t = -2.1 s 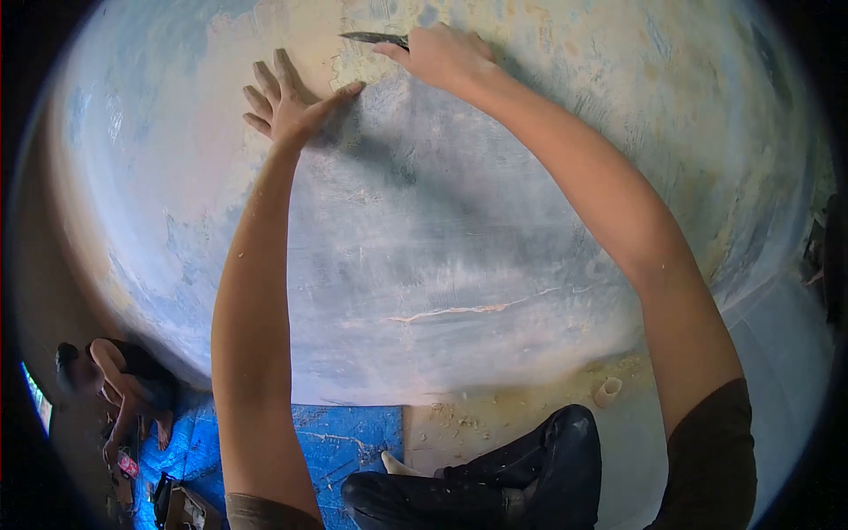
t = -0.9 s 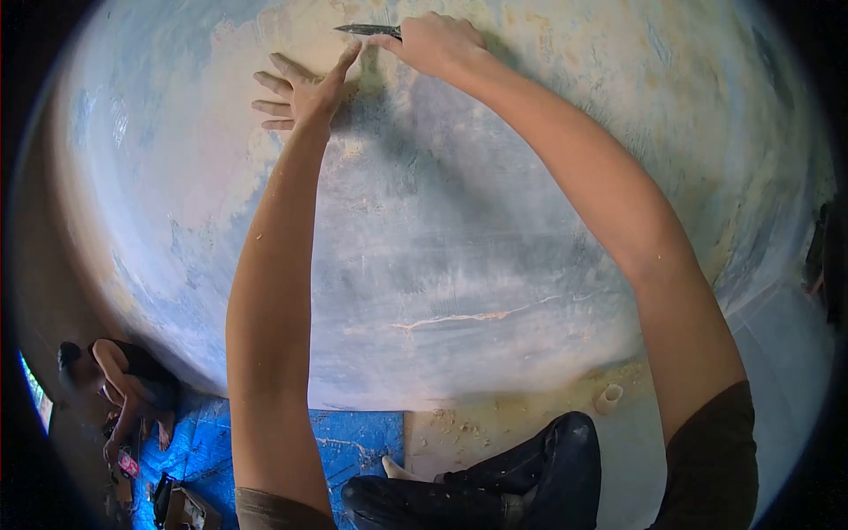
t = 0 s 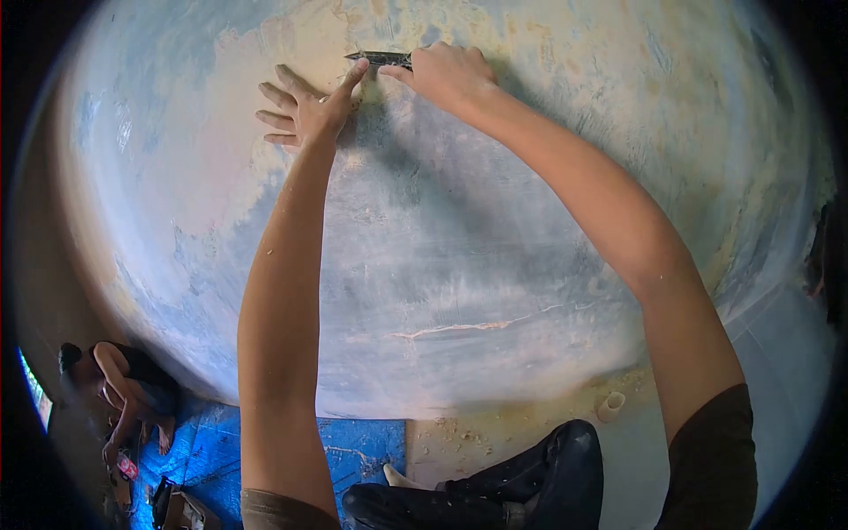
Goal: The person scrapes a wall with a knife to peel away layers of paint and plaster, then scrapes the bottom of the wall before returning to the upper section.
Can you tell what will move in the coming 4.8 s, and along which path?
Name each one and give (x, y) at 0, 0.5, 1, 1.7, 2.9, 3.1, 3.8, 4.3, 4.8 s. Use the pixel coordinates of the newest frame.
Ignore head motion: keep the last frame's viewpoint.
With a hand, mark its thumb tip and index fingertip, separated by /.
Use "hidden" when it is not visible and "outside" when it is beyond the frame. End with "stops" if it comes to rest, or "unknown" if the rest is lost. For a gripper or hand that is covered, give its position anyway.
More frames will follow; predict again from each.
black folding knife: (407, 61) (408, 69) (400, 57) (408, 75) (514, 404) (508, 422) (467, 432) (453, 423) (462, 427)
right hand: (379, 75)/(431, 84) (382, 84)/(433, 94) (375, 73)/(428, 82) (384, 91)/(436, 99) (513, 401)/(521, 427) (502, 417)/(509, 437) (479, 437)/(478, 437) (507, 413)/(503, 420) (490, 439)/(485, 432)

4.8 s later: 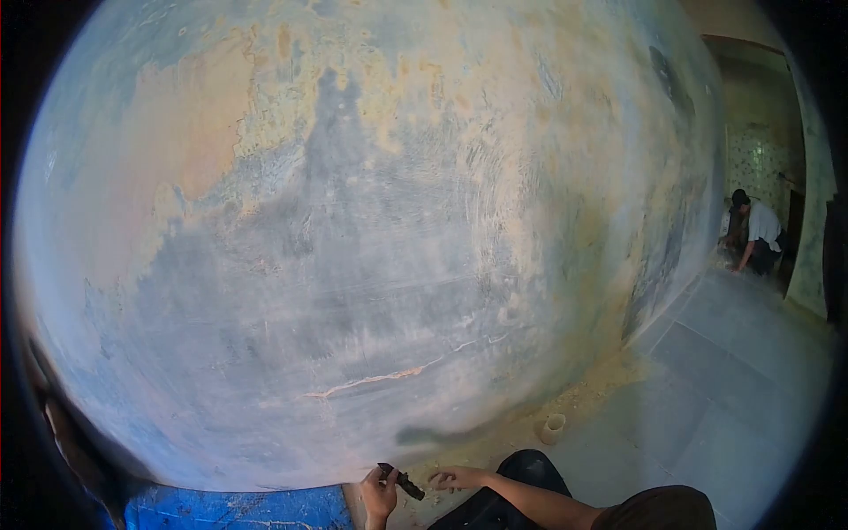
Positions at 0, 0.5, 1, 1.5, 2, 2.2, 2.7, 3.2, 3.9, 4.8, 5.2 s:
black folding knife: (400, 480) (409, 476) (417, 478) (418, 481) (412, 476) (410, 475) (398, 473) (403, 474) (406, 470) (372, 470) (349, 441)
left hand: (395, 471)/(393, 472) (399, 468)/(398, 472) (405, 472)/(401, 473) (407, 474)/(401, 476) (398, 470)/(392, 479) (395, 468)/(390, 478) (378, 464)/(381, 471) (386, 465)/(390, 470) (386, 464)/(390, 469) (336, 460)/(352, 466) (315, 444)/(293, 428)
right hand: (435, 487)/(428, 481) (430, 497)/(429, 491) (434, 494)/(436, 486) (441, 498)/(443, 487) (440, 489)/(440, 481) (440, 487)/(440, 479) (433, 486)/(439, 482) (434, 489)/(440, 483) (429, 483)/(436, 478) (388, 482)/(402, 493) (364, 454)/(371, 475)

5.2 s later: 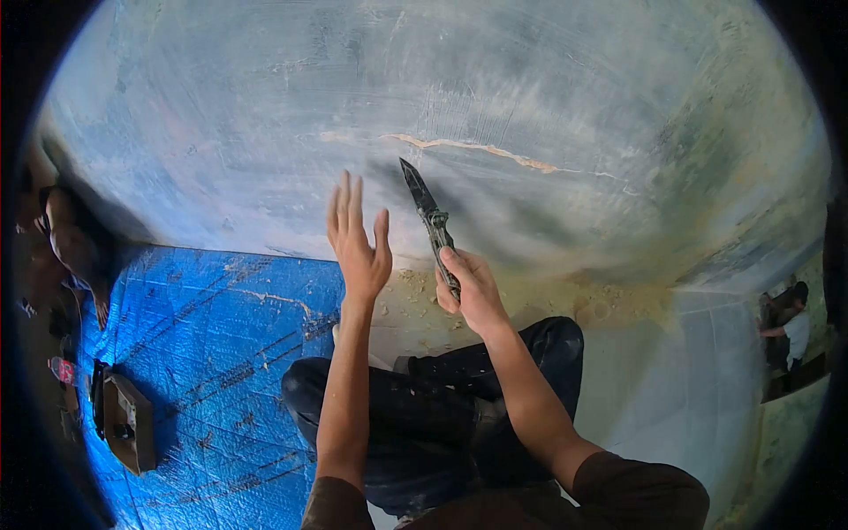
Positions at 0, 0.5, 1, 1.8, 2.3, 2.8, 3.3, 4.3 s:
black folding knife: (435, 221) (418, 201) (413, 195) (411, 192) (413, 191) (416, 191) (429, 199) (428, 192)
left hand: (382, 210)/(360, 179) (390, 181)/(365, 141) (397, 187)/(381, 153) (398, 187)/(384, 153) (399, 186)/(385, 155) (401, 186)/(387, 151) (409, 192)/(397, 155) (407, 190)/(393, 155)
right hand: (448, 248)/(442, 279) (439, 219)/(425, 254) (426, 215)/(422, 250) (421, 211)/(421, 252) (423, 211)/(424, 249) (425, 212)/(428, 249) (432, 224)/(439, 256) (435, 216)/(447, 251)

